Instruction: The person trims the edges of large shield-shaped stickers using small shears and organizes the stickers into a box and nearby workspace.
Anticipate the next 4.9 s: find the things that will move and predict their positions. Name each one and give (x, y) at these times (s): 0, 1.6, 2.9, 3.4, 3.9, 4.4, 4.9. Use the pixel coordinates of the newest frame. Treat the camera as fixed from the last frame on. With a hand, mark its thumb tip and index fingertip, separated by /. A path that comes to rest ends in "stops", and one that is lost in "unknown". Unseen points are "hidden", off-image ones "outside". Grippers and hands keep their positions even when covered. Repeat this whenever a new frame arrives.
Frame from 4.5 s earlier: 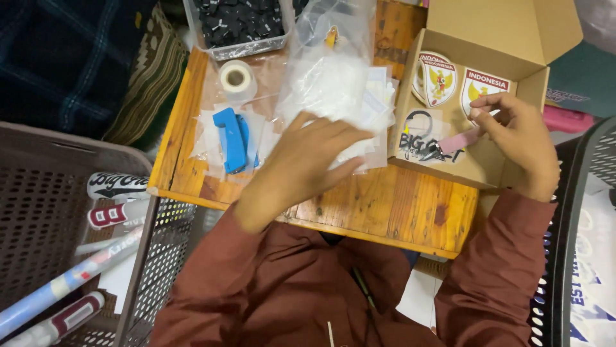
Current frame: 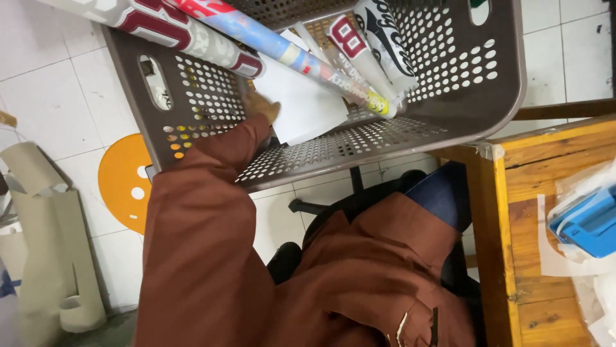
white paper sheets: (301, 103) (313, 105) hidden hidden hidden (340, 56) (340, 56)
left hand: (277, 103)/(255, 88) (253, 118)/(245, 112) unknown

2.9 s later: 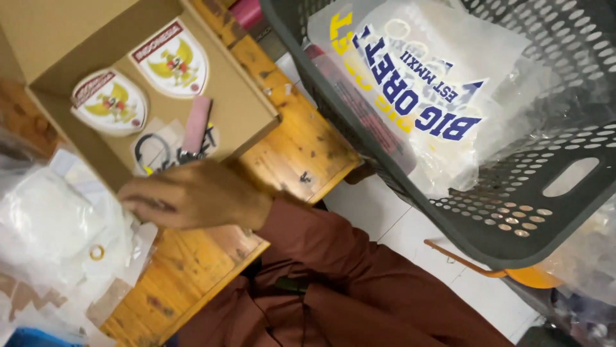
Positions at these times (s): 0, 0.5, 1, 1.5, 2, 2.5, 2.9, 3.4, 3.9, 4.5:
pink-handled small shears: (193, 140) (193, 140) (193, 140) (193, 140) (193, 140) (193, 140) (180, 143) (175, 142) (138, 130) (138, 125)
yellow rubber band: (97, 253) (97, 253) (97, 253) (97, 253) (97, 253) (97, 253) (20, 245) hidden hidden hidden
right hand: (133, 209)/(123, 202) (108, 189)/(102, 182) (103, 195)/(89, 186) (67, 90)/(61, 88) (66, 118)/(67, 118) (157, 110)/(151, 116) (195, 144)/(176, 132) (190, 148)/(165, 138) (136, 141)/(157, 128) (138, 134)/(156, 126)

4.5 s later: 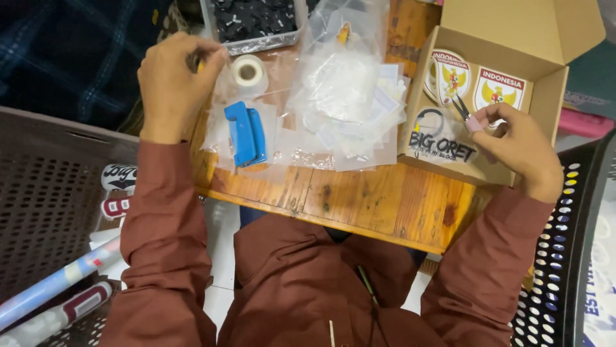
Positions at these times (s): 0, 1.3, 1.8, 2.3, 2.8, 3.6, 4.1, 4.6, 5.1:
pink-handled small shears: (469, 120) (460, 123) (458, 123) (454, 124) (457, 124) (459, 122) (490, 99) (512, 73) (497, 82)
clear plastic bag of white pieces: (339, 82) (343, 63) (302, 42) (272, 26) (269, 18) stops
Indonesia shield sticker on translucent backing: hidden (375, 105) (375, 105) (375, 105) (375, 105) (388, 107) (447, 59) (462, 34) (469, 42)
left hand: (221, 56)/(219, 55) (330, 45)/(326, 29) unknown
right hand: (469, 126)/(476, 128) (457, 130)/(466, 129) (456, 132)/(464, 132) (453, 134)/(460, 132) (455, 135)/(463, 129) (456, 129)/(464, 128) (489, 106)/(487, 99) (485, 73)/(487, 66) (473, 76)/(472, 68)

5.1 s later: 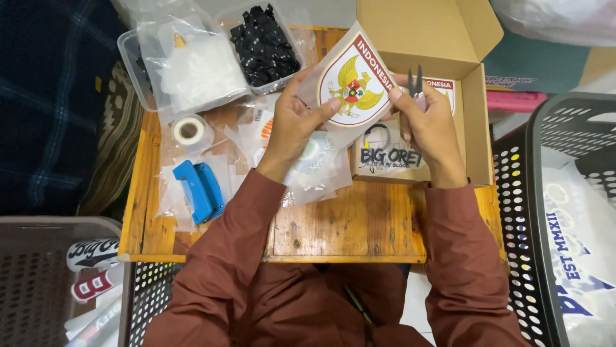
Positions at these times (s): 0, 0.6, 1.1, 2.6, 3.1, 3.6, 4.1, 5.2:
pink-handled small shears: (416, 94) (436, 95) (416, 103) (414, 103) (417, 102) (424, 100) (424, 93) (391, 95)
Indonesia shield sticker on translucent backing: (353, 87) (371, 98) (359, 99) (334, 85) (338, 89) (343, 101) (325, 103) (274, 64)
left hand: (341, 100)/(324, 64) (337, 106)/(333, 85) (347, 110)/(345, 95) (325, 92)/(318, 77) (324, 92)/(316, 76) (329, 99)/(318, 77) (330, 113)/(338, 89) (307, 87)/(283, 47)
right hand: (393, 94)/(392, 86) (402, 89)/(413, 79) (384, 104)/(395, 110) (386, 104)/(391, 91) (391, 104)/(396, 94) (396, 100)/(400, 91) (401, 88)/(401, 76) (384, 99)/(372, 102)

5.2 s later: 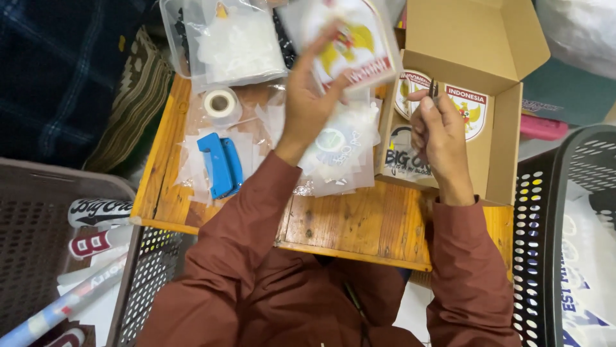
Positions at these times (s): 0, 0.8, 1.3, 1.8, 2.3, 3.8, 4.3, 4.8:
pink-handled small shears: (433, 97) (422, 101) (437, 111) (420, 115) (411, 117) (415, 114) stops
Indonesia shield sticker on translucent backing: (346, 41) (339, 47) (376, 79) (357, 53) (361, 56) (370, 62) stops
left hand: (349, 76)/(335, 31) (339, 74)/(330, 32) (368, 100)/(378, 58) (360, 87)/(348, 34) (364, 89)/(354, 38) (373, 95)/(370, 52) stops
right hand: (425, 100)/(412, 101) (421, 103)/(406, 104) (411, 107)/(409, 110) (429, 101)/(404, 106) (419, 104)/(395, 109) (421, 102)/(409, 111) stops

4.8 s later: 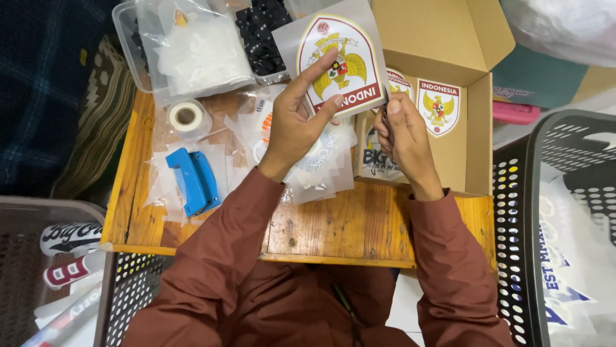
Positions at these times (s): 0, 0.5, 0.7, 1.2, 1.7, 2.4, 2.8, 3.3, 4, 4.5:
pink-handled small shears: (386, 111) (388, 111) (388, 112) (391, 110) (391, 109) (394, 107) (396, 106) (395, 103) (397, 101) (402, 116)
Indonesia shield sticker on translucent backing: (336, 69) (337, 70) (336, 69) (343, 72) (342, 73) (346, 78) (351, 81) stops
left hand: (342, 100)/(333, 56) (343, 101)/(334, 55) (343, 101)/(334, 55) (349, 108)/(340, 61) (349, 106)/(345, 64) (352, 109)/(350, 68) (354, 112)/(352, 72) (355, 113)/(354, 73) (358, 115)/(356, 72) (354, 113)/(350, 70)
right hand: (391, 102)/(379, 112) (393, 104)/(383, 112) (392, 105)/(379, 110) (396, 103)/(383, 109) (395, 103)/(385, 112) (398, 104)/(387, 110) (400, 102)/(387, 108) (399, 103)/(389, 111) (403, 101)/(384, 100) (408, 101)/(388, 102)

